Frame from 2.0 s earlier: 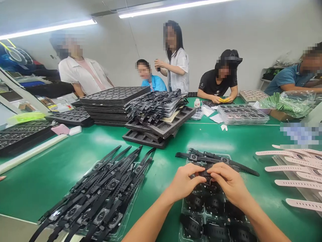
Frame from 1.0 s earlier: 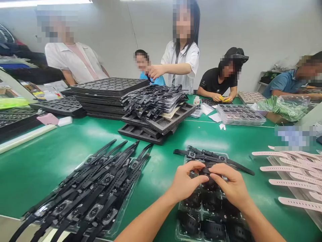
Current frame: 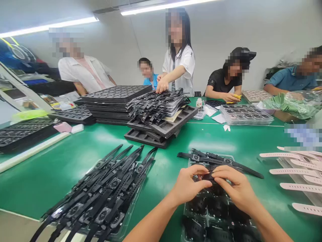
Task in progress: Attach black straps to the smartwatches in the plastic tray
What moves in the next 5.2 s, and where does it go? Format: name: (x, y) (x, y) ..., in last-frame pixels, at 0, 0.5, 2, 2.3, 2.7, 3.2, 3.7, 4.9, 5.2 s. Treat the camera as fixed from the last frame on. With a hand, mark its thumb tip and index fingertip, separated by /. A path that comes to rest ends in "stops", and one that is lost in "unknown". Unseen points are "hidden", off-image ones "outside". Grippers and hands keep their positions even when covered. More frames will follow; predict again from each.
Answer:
black smartwatch with strap: (209, 177) (209, 176) (209, 176) (209, 175) (208, 178) (210, 180) (211, 177) (212, 172) (210, 176)
left hand: (211, 185)/(210, 175) (210, 183)/(209, 174) (208, 179)/(209, 173) (210, 184)/(211, 171) (211, 186)/(209, 174) (212, 187)/(212, 176) (212, 186)/(211, 171) (204, 176)/(213, 172) (207, 182)/(215, 181)
right hand: (216, 178)/(211, 179) (216, 178)/(213, 175) (214, 178)/(211, 178) (215, 178)/(212, 175) (212, 184)/(210, 182) (213, 182)/(209, 179) unknown

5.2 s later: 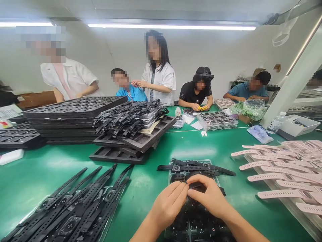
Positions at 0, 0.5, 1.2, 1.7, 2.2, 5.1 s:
black smartwatch with strap: (189, 186) (191, 191) (210, 177) (213, 178) hidden hidden
black smartwatch with strap: (206, 167) (206, 167) (206, 167) (206, 166) (191, 167) (184, 178)
left hand: (185, 194)/(192, 191) (185, 193)/(191, 193) (175, 180)/(180, 178) (176, 182)/(181, 185) (182, 201)/(185, 171) (179, 184)/(180, 172)
right hand: (188, 191)/(186, 185) (195, 184)/(194, 184) (208, 179)/(207, 178) (205, 166)/(209, 168) (190, 166)/(192, 175) unknown

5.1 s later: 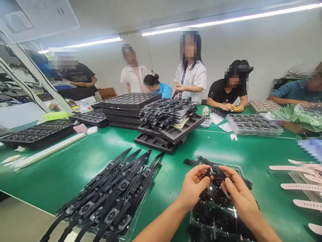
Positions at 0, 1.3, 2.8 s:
black smartwatch with strap: (215, 175) (218, 189) (223, 176)
left hand: (212, 178)/(211, 169) (221, 196)/(223, 192) (214, 185)/(220, 176)

